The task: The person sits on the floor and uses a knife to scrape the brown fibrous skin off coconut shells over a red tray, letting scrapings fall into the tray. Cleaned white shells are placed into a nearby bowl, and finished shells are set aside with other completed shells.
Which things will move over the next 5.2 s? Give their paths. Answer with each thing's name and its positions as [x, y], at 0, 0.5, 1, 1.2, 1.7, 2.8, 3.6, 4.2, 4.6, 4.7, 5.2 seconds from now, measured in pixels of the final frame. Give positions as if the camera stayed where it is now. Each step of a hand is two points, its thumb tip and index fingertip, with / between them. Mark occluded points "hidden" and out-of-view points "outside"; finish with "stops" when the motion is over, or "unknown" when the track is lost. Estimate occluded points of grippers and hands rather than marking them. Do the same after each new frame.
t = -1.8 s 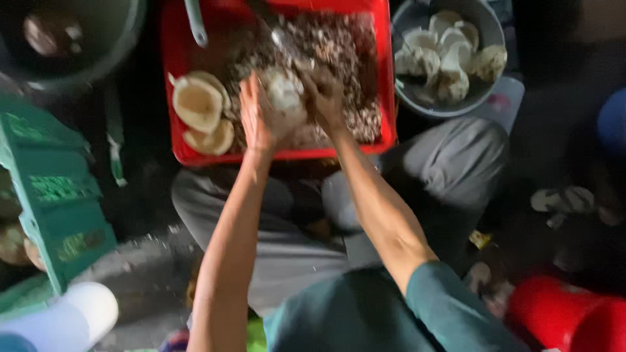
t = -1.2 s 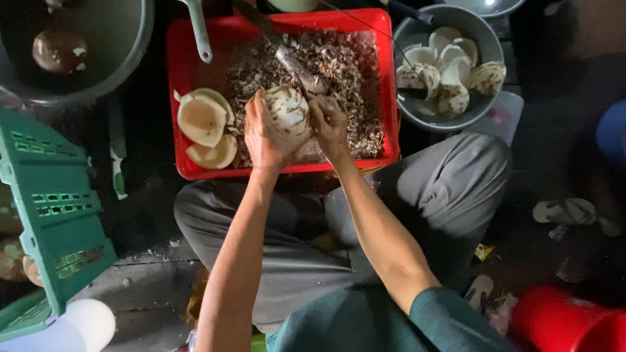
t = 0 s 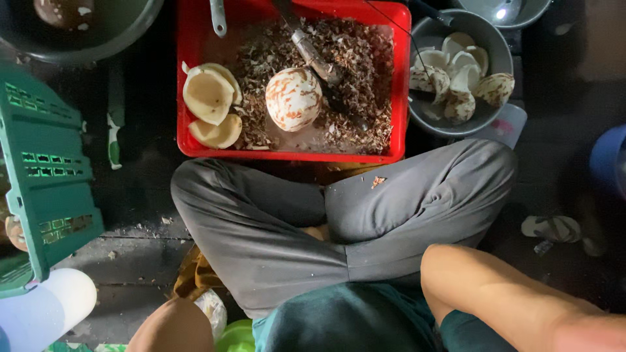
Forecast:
peeled white coconut: [293, 99] [293, 99] [293, 99] [293, 99] [276, 95] [265, 105] [277, 108] [277, 112] [280, 118] [280, 116] [273, 118]
metal peeler with dark handle: [344, 108] [344, 108] [344, 108] [344, 108] [333, 91] [281, 72] [284, 90] [308, 95] [310, 63] [320, 72] [246, 99]

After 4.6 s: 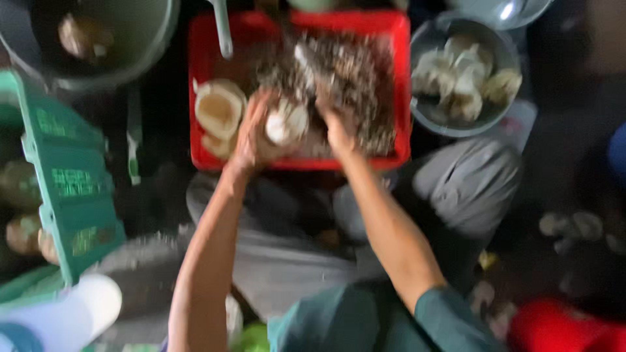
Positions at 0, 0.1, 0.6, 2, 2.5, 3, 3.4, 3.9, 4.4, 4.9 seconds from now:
metal peeler with dark handle: [311, 74] [320, 81] [255, 105] [279, 91] [321, 84] [248, 112] [310, 99] [335, 77] [345, 82] [340, 79]
white pitcher with blue strainer on top: [61, 317] [61, 317] [61, 317] [61, 317] [61, 317] [61, 317] [61, 317] [61, 317] [21, 337] [77, 320]
left hand: [300, 142]/[278, 92] [297, 147]/[271, 90] [300, 128]/[267, 97] [300, 132]/[273, 104] [303, 137]/[270, 94] [304, 123]/[271, 90] [306, 120]/[265, 83] [127, 308]/[122, 306] outside/[3, 321] [70, 348]/[78, 305]
right hand: [321, 97]/[316, 88] [332, 97]/[327, 90] [275, 99]/[273, 95] [270, 99]/[277, 90] [327, 98]/[322, 101] [278, 98]/[282, 99] [305, 108]/[302, 101] [340, 93]/[337, 92] [352, 97]/[349, 98] [349, 97]/[344, 93]

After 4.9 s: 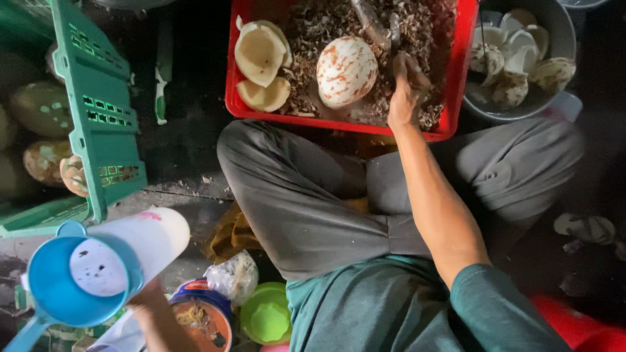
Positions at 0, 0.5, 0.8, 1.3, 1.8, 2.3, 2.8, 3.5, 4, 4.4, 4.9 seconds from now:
peeled white coconut: [346, 71] [346, 71] [346, 71] [336, 62] [352, 74] [352, 75] [351, 73] [345, 76] [335, 61] [349, 67] [350, 65]
metal peeler with dark handle: [395, 41] [390, 41] [397, 35] [335, 62] [375, 46] [365, 33] [369, 47] [412, 28] [352, 56] [364, 32] [362, 20]
white pitcher with blue strainer on top: [117, 256] [130, 250] stops
left hand: [99, 283]/[105, 244] [150, 270]/[176, 254] [273, 195]/[226, 186] [352, 86]/[317, 27] [376, 99]/[336, 39] [366, 106]/[348, 42] [366, 105]/[346, 38] [358, 109]/[331, 32] [351, 81]/[324, 43] [350, 82]/[323, 35] [344, 73]/[328, 35]
right hand: [402, 62]/[396, 58] [396, 61]/[390, 59] [401, 58]/[394, 52] [360, 72]/[361, 65] [379, 61]/[374, 59] [366, 50]/[359, 46] [375, 62]/[370, 61] [412, 53]/[407, 43] [353, 65]/[352, 64] [365, 61]/[366, 52] [354, 46]/[353, 42]

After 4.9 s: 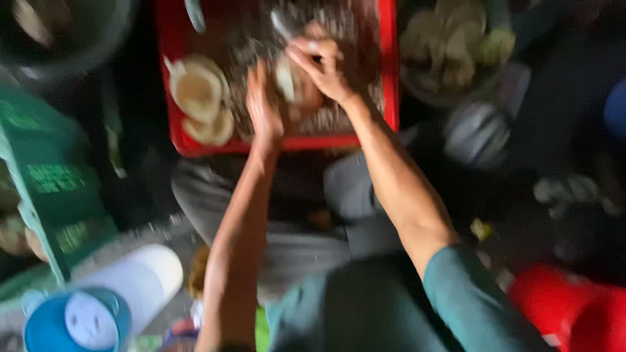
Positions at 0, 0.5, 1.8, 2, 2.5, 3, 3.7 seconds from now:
peeled white coconut: [292, 80] [288, 89] [193, 120] [209, 106] [194, 116] [188, 122] [185, 119]
metal peeler with dark handle: [291, 37] [323, 59] hidden hidden hidden hidden hidden
machete with wrapped handle: [279, 20] [279, 20] outside [277, 6] [262, 9] [250, 61] [250, 61]
left hand: [287, 89]/[264, 57] [308, 104]/[266, 67] [152, 140]/[175, 98] [176, 128]/[190, 90] [153, 134]/[182, 95] [148, 143]/[175, 101] [143, 140]/[169, 96]
right hand: [289, 63]/[289, 59] [323, 68]/[324, 60] [304, 18]/outside [310, 35]/[305, 5] [276, 35]/[275, 3] [373, 31]/[370, 24] [360, 75]/[363, 64]

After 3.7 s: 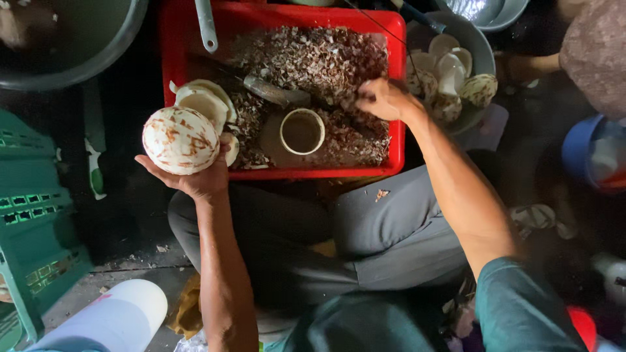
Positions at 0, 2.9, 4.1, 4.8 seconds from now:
peeled white coconut: [181, 141] [184, 139] [173, 154] [189, 142]
left hand: [135, 164]/[164, 116] [138, 161]/[162, 115] [135, 175]/[154, 131] [141, 156]/[170, 118]

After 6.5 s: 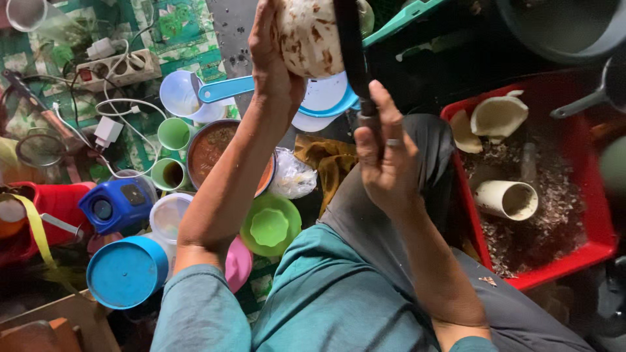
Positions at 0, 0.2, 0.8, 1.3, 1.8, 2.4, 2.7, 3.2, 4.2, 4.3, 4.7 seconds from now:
peeled white coconut: [313, 34] [317, 36] [319, 35] [309, 41] [304, 46] [303, 38] [304, 30] [305, 16] [316, 28] stops
long dark-bladed knife: [353, 54] [341, 60] [342, 40] [332, 45] [332, 50] [376, 67] [506, 67] [594, 135] [567, 184] [564, 184] [553, 181]
left hand: [262, 5]/outside [264, 14]/outside outside [289, 14]/outside [290, 19]/[292, 9] [313, 22]/outside [327, 28]/outside [329, 32]/outside [324, 56]/outside [322, 58]/outside [322, 62]/outside
right hand: [359, 130]/[377, 89] [349, 132]/[364, 94] [355, 115]/[364, 79] [342, 114]/[355, 79] [342, 115]/[353, 83] [377, 115]/[386, 83] [464, 140]/[484, 113] [552, 192]/[563, 182] [540, 213]/[558, 207] [537, 213]/[557, 208] [528, 211]/[547, 203]

